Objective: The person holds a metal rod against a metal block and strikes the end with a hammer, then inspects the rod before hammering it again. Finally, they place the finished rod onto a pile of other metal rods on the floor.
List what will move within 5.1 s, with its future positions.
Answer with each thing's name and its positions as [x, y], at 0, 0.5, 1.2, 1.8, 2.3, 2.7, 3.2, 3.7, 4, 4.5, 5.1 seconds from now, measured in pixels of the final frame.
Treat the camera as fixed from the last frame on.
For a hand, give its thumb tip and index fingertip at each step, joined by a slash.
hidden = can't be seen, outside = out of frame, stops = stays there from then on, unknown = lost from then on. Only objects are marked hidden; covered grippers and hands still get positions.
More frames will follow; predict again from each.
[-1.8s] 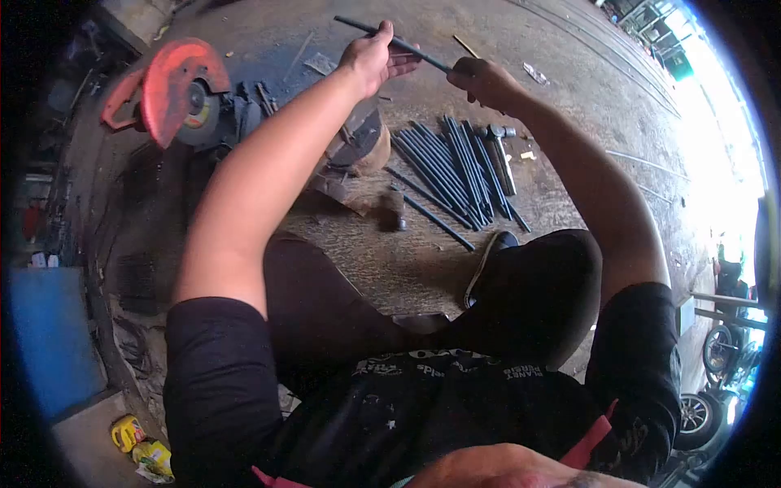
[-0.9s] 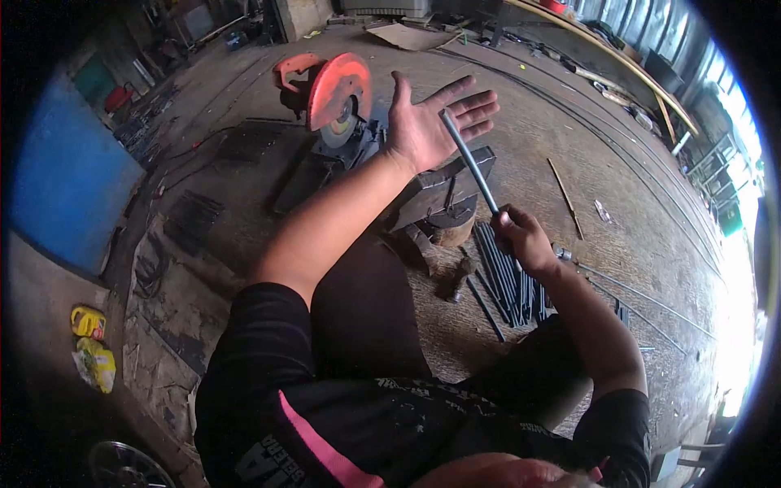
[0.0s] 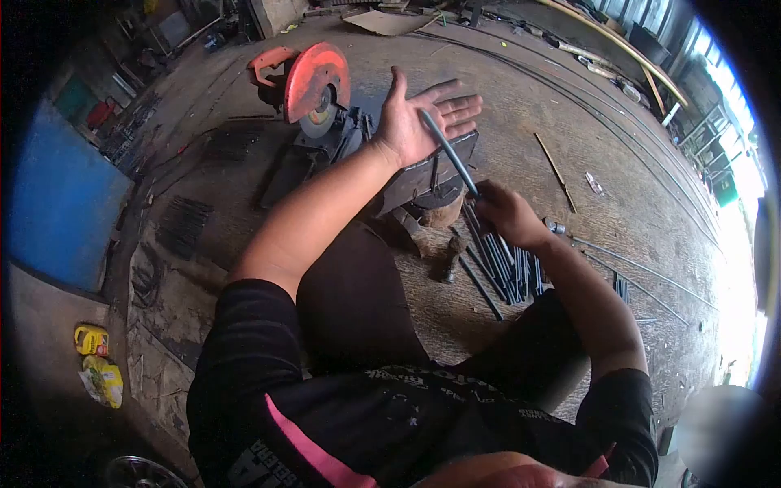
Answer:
dark metal rod: [454, 157] [537, 141] [526, 148] [480, 128] [435, 138] [440, 142] [443, 137] stops
ball-peen hammer with wooden handle: [451, 257] [451, 257] [451, 257] [451, 257] [451, 257] [454, 261] [474, 265] [553, 130] [523, 153] [496, 163] [501, 144]
left hand: [391, 66]/[466, 85] [429, 77]/[483, 99] [413, 64]/[475, 78] [447, 106]/[458, 113] [433, 138]/[423, 149] [436, 143]/[423, 150] [438, 139]/[425, 142] stops
right hand: [479, 204]/[476, 203] [551, 142]/[539, 137] [542, 150]/[535, 144] [492, 123]/[472, 128] [429, 236]/[439, 230] [456, 266]/[464, 261] [479, 268]/[481, 260] [544, 137]/[548, 125] [508, 138]/[512, 138] [476, 140]/[482, 148] [491, 102]/[494, 128]

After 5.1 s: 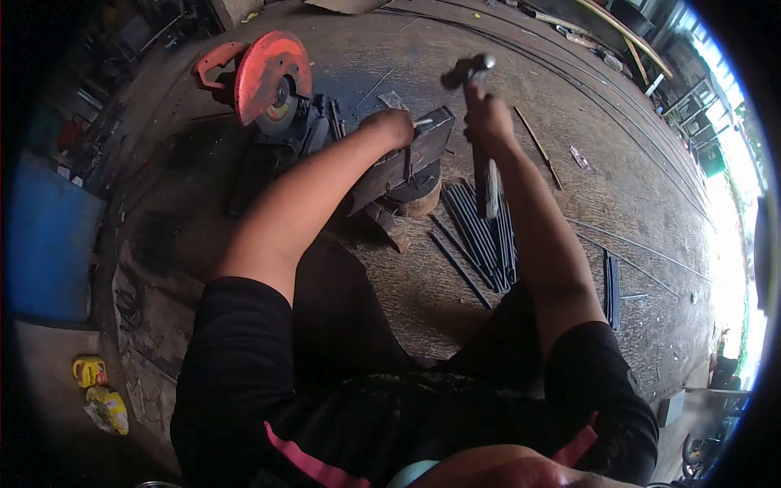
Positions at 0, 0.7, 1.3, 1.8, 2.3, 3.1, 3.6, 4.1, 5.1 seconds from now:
ball-peen hammer with wooden handle: [481, 128] [496, 96] [502, 85] [493, 99] [474, 129] [491, 94] [492, 98] [488, 110] [476, 161]
left hand: [403, 130]/[398, 130] [411, 132]/[402, 135] [412, 131]/[406, 133] [412, 134]/[405, 135] [414, 132]/[409, 132] [419, 126]/[405, 131] [428, 132]/[412, 134] [420, 128]/[410, 127] [418, 122]/[403, 130]
right hand: [468, 84]/[473, 112] [492, 53]/[486, 79] [504, 37]/[492, 62] [490, 51]/[484, 75] [451, 78]/[463, 104] [486, 53]/[483, 81] [493, 51]/[487, 81] [477, 67]/[483, 90] [451, 115]/[466, 141]

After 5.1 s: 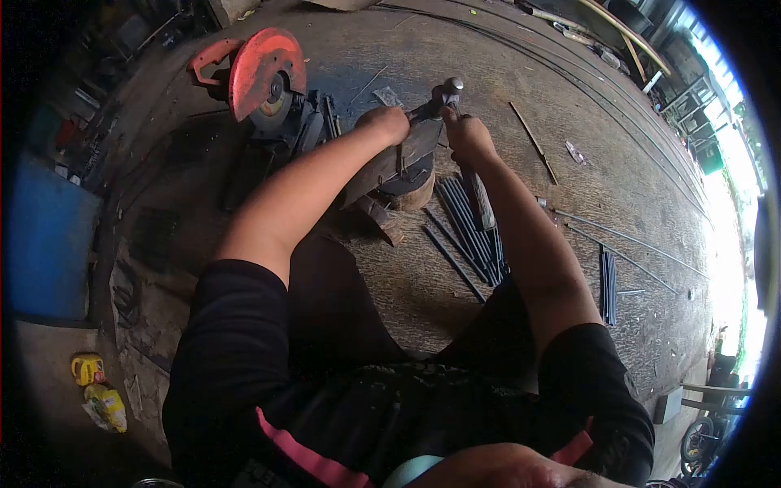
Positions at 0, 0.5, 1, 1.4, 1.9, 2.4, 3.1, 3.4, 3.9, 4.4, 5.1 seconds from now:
ball-peen hammer with wooden handle: [464, 151] [455, 145] [473, 104] [484, 92] [475, 128] [469, 145] [464, 150] [477, 84] [476, 104] [471, 119] [477, 100]
right hand: [441, 108]/[457, 133] [448, 97]/[462, 111] [468, 65]/[475, 83] [475, 46]/[471, 78] [456, 82]/[463, 109] [443, 101]/[455, 128] [446, 110]/[456, 137] [475, 40]/[469, 66] [465, 54]/[468, 81] [451, 70]/[462, 96] [457, 53]/[467, 82]

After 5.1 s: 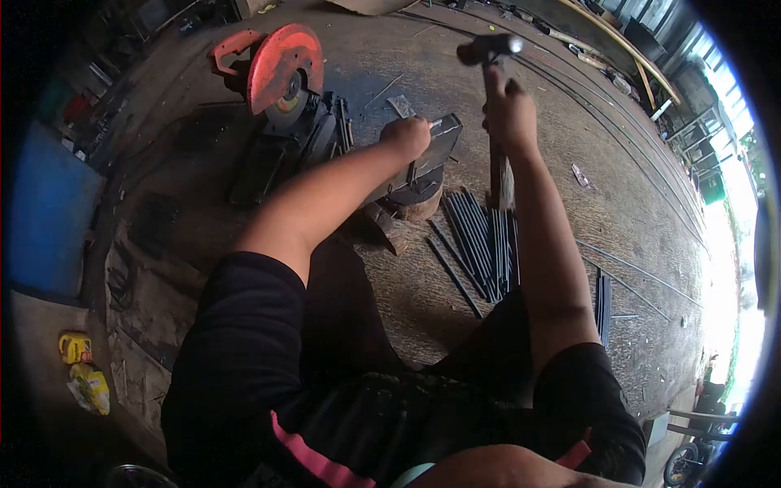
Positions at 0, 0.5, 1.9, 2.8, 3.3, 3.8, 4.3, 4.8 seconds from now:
dark metal rod: [434, 124] [440, 129] [417, 127] [428, 129] stops
ball-peen hammer with wooden handle: [498, 120] [490, 137] [471, 170] [482, 152] [476, 160] [489, 122] [485, 149] [490, 135]
left hand: [430, 130]/[417, 135] [437, 131]/[423, 125] [414, 133]/[411, 121] [421, 131]/[406, 133] stops
right hand: [484, 71]/[489, 101] [475, 89]/[484, 118] [458, 114]/[456, 135] [464, 93]/[469, 101] [453, 104]/[457, 109] [483, 62]/[485, 68] [470, 89]/[473, 96] [474, 74]/[478, 85]

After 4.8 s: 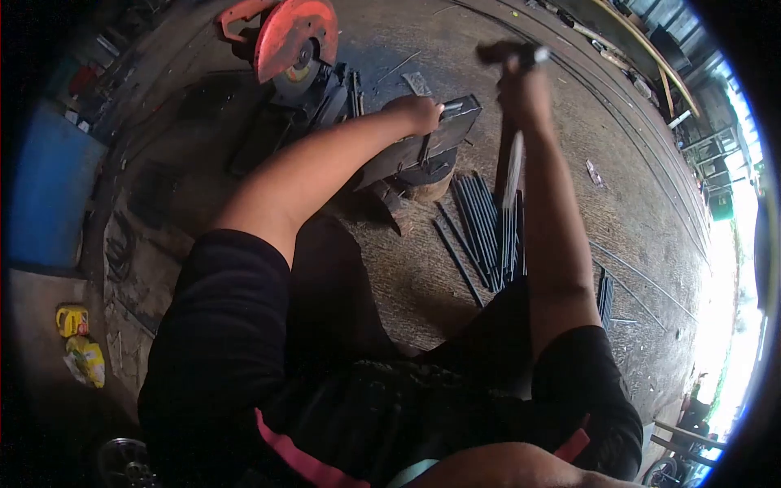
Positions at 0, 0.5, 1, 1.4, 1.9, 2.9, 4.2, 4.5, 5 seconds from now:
ball-peen hammer with wooden handle: [512, 122] [514, 122] [505, 126] [496, 149] [504, 144] [521, 113] [493, 151] [495, 154] [497, 156]
right hand: [501, 57]/[503, 68] [506, 57]/[509, 67] [492, 62]/[495, 71] [471, 88]/[480, 101] [497, 79]/[496, 95] [526, 43]/[525, 56] [470, 95]/[486, 101] [481, 94]/[489, 106] [487, 96]/[492, 116]

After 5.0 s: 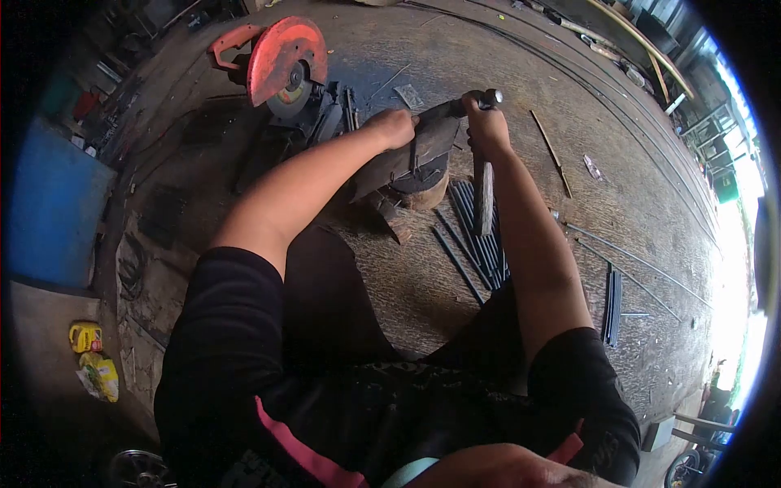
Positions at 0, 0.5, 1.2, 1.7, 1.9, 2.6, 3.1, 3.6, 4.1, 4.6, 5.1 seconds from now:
ball-peen hammer with wooden handle: [482, 156] [479, 133] [475, 153] [481, 121] [477, 140] [481, 142] [486, 136] [486, 143] [476, 150] [469, 152] [489, 109]
right hand: [466, 98]/[474, 118] [460, 78]/[473, 83] [451, 86]/[466, 87] [454, 66]/[465, 77] [444, 90]/[456, 100] [453, 84]/[460, 99] [466, 65]/[476, 76] [459, 92]/[466, 102] [452, 96]/[461, 103] [443, 93]/[458, 101] [481, 38]/[485, 58]

